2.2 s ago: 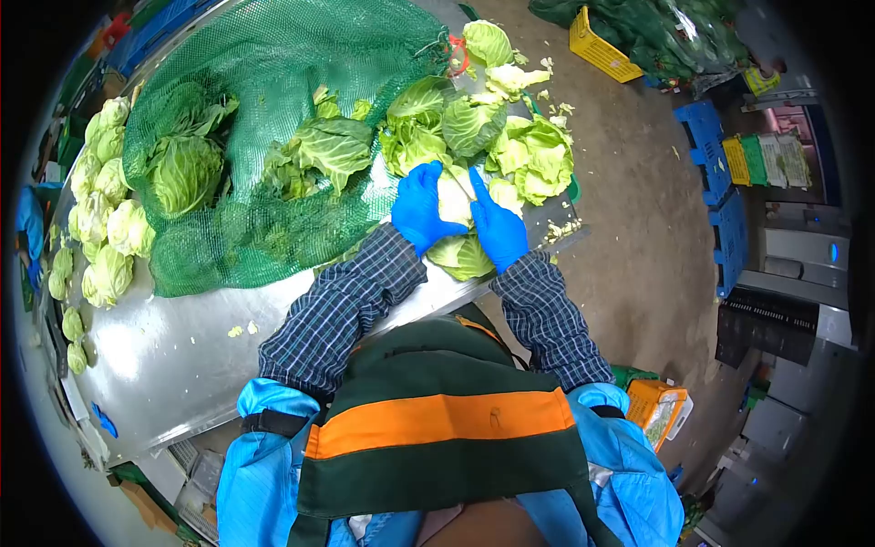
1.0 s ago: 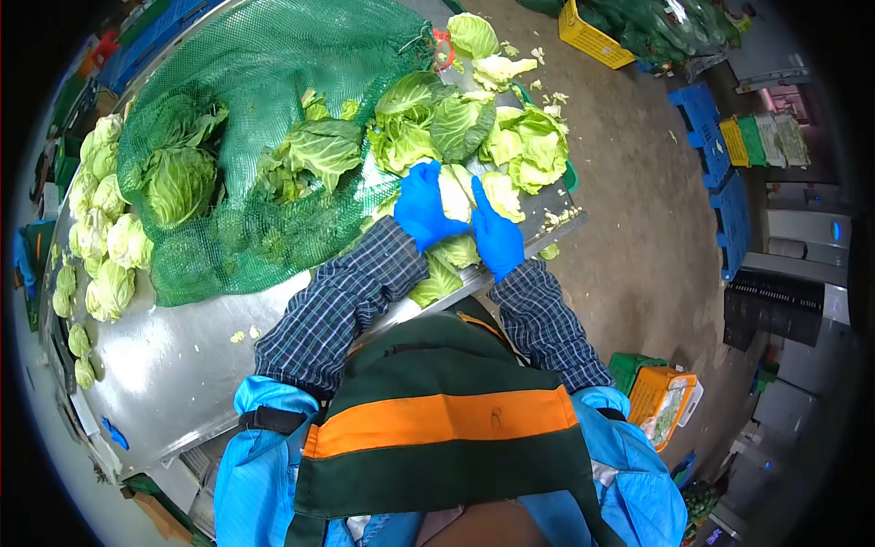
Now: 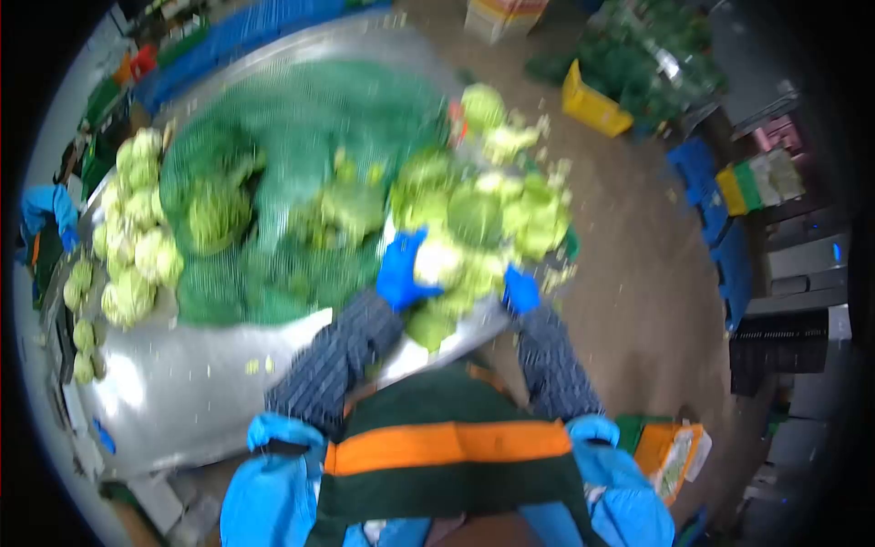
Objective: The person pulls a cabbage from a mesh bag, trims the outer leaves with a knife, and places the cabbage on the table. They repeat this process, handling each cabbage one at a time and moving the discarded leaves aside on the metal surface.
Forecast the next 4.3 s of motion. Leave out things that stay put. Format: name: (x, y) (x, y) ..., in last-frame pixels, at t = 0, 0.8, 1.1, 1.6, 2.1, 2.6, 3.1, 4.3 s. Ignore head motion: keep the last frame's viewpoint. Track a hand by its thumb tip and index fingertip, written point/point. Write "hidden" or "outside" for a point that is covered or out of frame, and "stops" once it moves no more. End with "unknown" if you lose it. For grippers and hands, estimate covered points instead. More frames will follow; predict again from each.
trimming knife: hidden hidden hidden hidden hidden (458, 258) (429, 260) (443, 266)
pale green cabbage: (436, 260) (448, 270) (446, 272) (452, 266) (434, 259) (420, 279) (400, 300) (393, 305)
left hand: (440, 290)/(426, 231) (444, 296)/(440, 243) (435, 302)/(440, 244) (453, 295)/(437, 243) (449, 289)/(427, 255) (431, 288)/(414, 239) (407, 314)/(388, 259) (346, 303)/(393, 281)
right hand: (504, 268)/(505, 265) (471, 241)/(477, 242) (466, 242)/(475, 241) (457, 289)/(458, 263) (445, 282)/(448, 268) (444, 267)/(447, 260) (411, 275)/(420, 259) (432, 320)/(425, 277)

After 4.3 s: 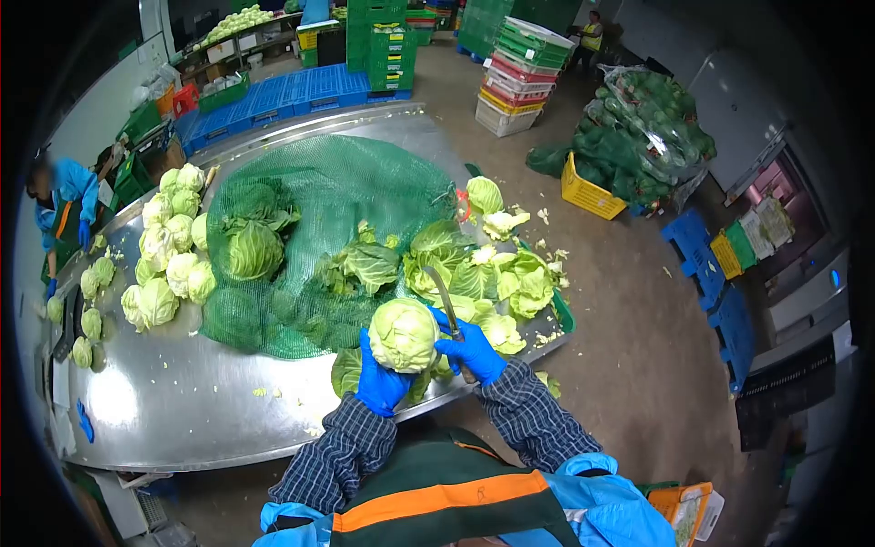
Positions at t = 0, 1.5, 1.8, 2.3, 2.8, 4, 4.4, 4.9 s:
trimming knife: (446, 304) hidden (358, 358) (377, 336) hidden hidden hidden (411, 322)
pale green cabbage: (403, 335) (352, 362) (359, 360) (368, 350) (353, 363) (353, 366) (364, 368) (337, 378)
left hand: (364, 330)/(404, 317) (358, 388)/(338, 341) (375, 383)/(341, 337) (380, 375)/(350, 330) (372, 385)/(326, 339) (364, 388)/(329, 339) (369, 395)/(339, 344) (351, 396)/(322, 355)
right hand: (435, 344)/(431, 314) (373, 363)/(378, 343) (370, 375)/(369, 343) (381, 342)/(378, 329) (370, 376)/(369, 346) (371, 379)/(370, 350) (378, 345)/(378, 323) (399, 341)/(406, 345)

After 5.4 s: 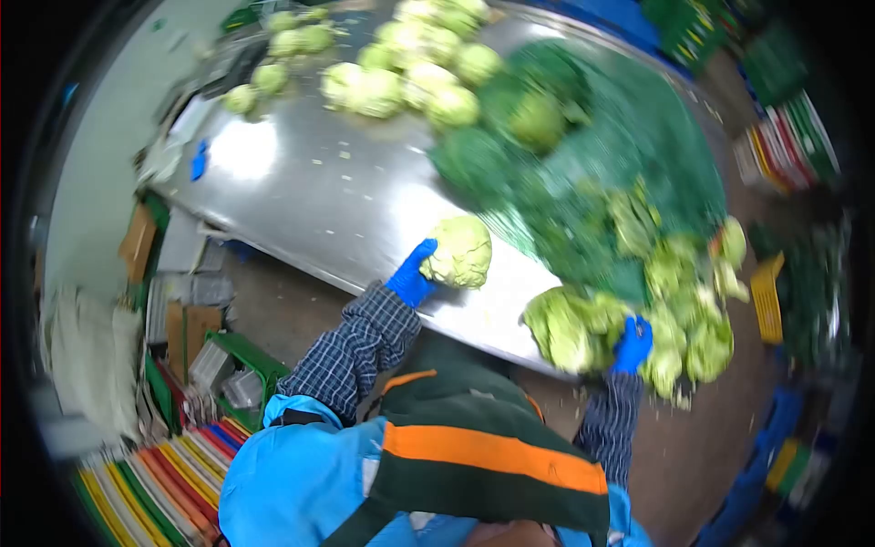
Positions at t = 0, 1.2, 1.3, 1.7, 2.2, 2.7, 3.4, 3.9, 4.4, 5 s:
trimming knife: (637, 320) (563, 186) (545, 179) (496, 201) (535, 186) (609, 182) (670, 324) (697, 332) hidden hidden
green cabbage with brown stem: hidden hidden hidden (489, 181) (494, 194) (549, 162) (637, 299) (676, 330) stops
pile of loose cabbage leaves: (649, 328) (649, 328) (649, 328) (649, 328) (649, 328) (649, 328) (688, 337) (690, 324) stops
left hand: (430, 240)/(452, 231) (514, 128)/(527, 93) (503, 135)/(522, 105) (494, 160)/(495, 156) (464, 210)/(497, 166) (513, 189)/(539, 125) (623, 286)/(625, 274) (670, 341)/(693, 300) (665, 351)/(682, 298) (665, 347)/(681, 293)
right hand: (627, 318)/(631, 317) (549, 186)/(555, 183) (526, 193)/(528, 192) (465, 207)/(468, 200) (521, 186)/(525, 185) (579, 179)/(592, 171) (659, 333)/(665, 320) (681, 346)/(692, 329) (678, 362)/(679, 359) (672, 365)/(674, 361)

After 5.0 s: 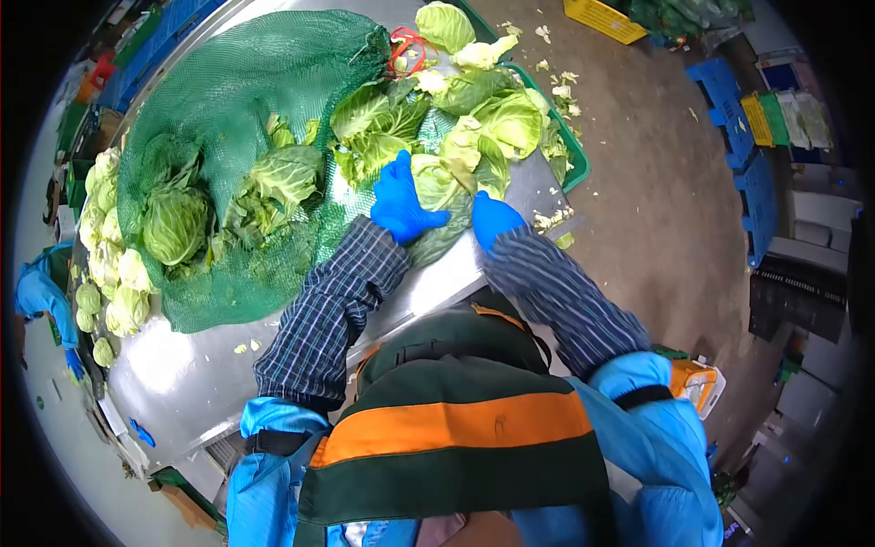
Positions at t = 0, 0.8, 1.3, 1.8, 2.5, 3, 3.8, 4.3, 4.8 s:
trimming knife: hidden hidden hidden (430, 218) (441, 187) (449, 166) (462, 170) (468, 172) (424, 210)
green cabbage with brown stem: (431, 194) (382, 215) (385, 241) (389, 228) (393, 212) (384, 226) (394, 240) (398, 238) (396, 226)
left hand: (442, 217)/(398, 153) (388, 221)/(351, 191) (388, 257)/(356, 213) (400, 271)/(358, 221) (407, 228)/(370, 183) (375, 239)/(379, 194) (405, 268)/(374, 216) (396, 265)/(382, 212) (410, 257)/(363, 203)
right hand: (479, 215)/(482, 204) (457, 204)/(468, 173) (395, 242)/(404, 192) (408, 257)/(417, 242) (422, 221)/(418, 182) (436, 187)/(441, 154) (469, 185)/(459, 162) (475, 190)/(472, 166) (418, 234)/(427, 201)

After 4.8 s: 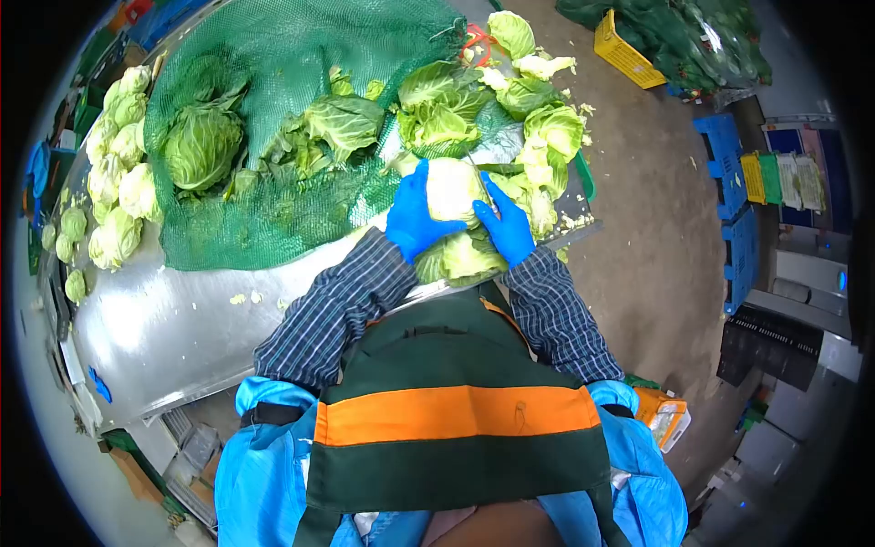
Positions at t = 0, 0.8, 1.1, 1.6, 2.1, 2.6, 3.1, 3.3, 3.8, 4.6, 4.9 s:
trimming knife: (483, 183) (522, 161) (503, 173) (493, 155) (476, 163) (457, 172) (479, 191) (467, 178) (494, 191) (441, 179) (419, 188)
green cabbage with brown stem: (453, 193) (453, 189) (460, 180) (458, 167) (457, 179) (451, 175) (424, 205) (428, 206) (420, 215) (407, 228) (389, 238)
left hand: (460, 225)/(424, 165) (456, 231)/(441, 167) (449, 226)/(438, 158) (448, 208)/(429, 173) (457, 225)/(427, 158) (463, 217)/(429, 154) (443, 246)/(399, 181) (442, 247)/(402, 180) (434, 255)/(395, 188) (419, 273)/(382, 210) (422, 254)/(372, 201)
right hand: (476, 203)/(485, 177) (510, 176)/(526, 155) (489, 204)/(498, 177) (477, 177)/(483, 164) (497, 205)/(499, 179) (478, 195)/(473, 164) (455, 211)/(486, 174) (443, 215)/(465, 188) (468, 215)/(480, 190) (429, 208)/(434, 195) (424, 221)/(428, 207)

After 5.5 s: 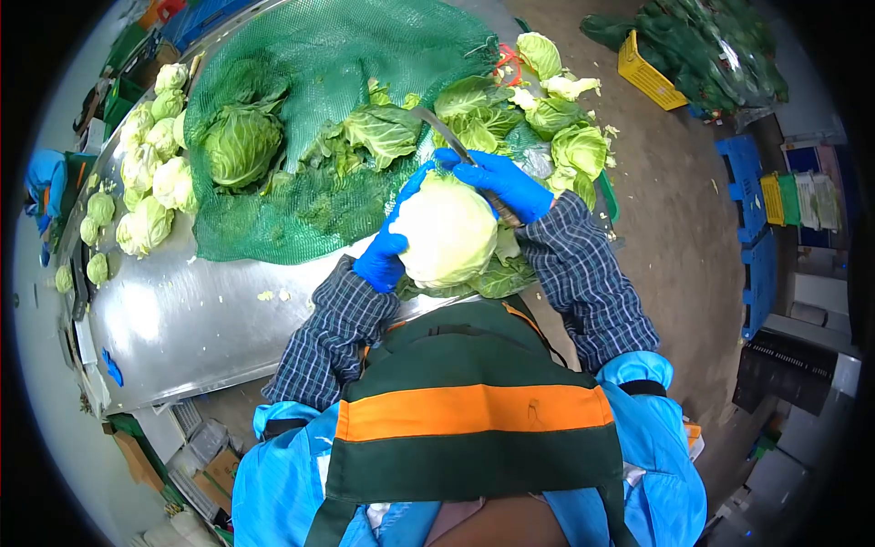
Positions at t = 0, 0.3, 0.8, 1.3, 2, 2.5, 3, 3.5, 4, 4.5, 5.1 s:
trimming knife: (458, 150) (487, 151) (506, 178) (451, 215) (288, 310) (268, 147) (238, 104) (253, 152) (406, 269) (564, 166) (580, 181)
green cabbage with brown stem: (443, 232) (437, 220) (415, 243) (352, 301) (155, 325) (77, 252) (77, 252) hidden hidden hidden hidden
large leafy dark green cabbage: (241, 145) (241, 145) (241, 145) (241, 145) (241, 145) (241, 145) (241, 152) (236, 162) (345, 176) (456, 200) (531, 183)
pile of loose cabbage leaves: (563, 157) (563, 157) (563, 157) (563, 157) (563, 157) (563, 157) (563, 157) (563, 157) (487, 215) (589, 148) (616, 153)
left hand: (409, 239)/(428, 180) (376, 186)/(448, 174) (374, 186)/(442, 172) (365, 249)/(405, 234) (144, 324)/(151, 306) (269, 200)/(271, 192) (234, 174)/(224, 165) (216, 204)/(230, 173) unknown
right hand: (458, 173)/(447, 167) (499, 170)/(470, 171) (491, 187)/(485, 194) (452, 229)/(443, 243) (295, 343)/(293, 336) (257, 182)/(263, 175) (233, 116)/(247, 116) (228, 169)/(253, 130) (399, 271)/(407, 254) (551, 181)/(550, 171) (571, 188)/(577, 169)

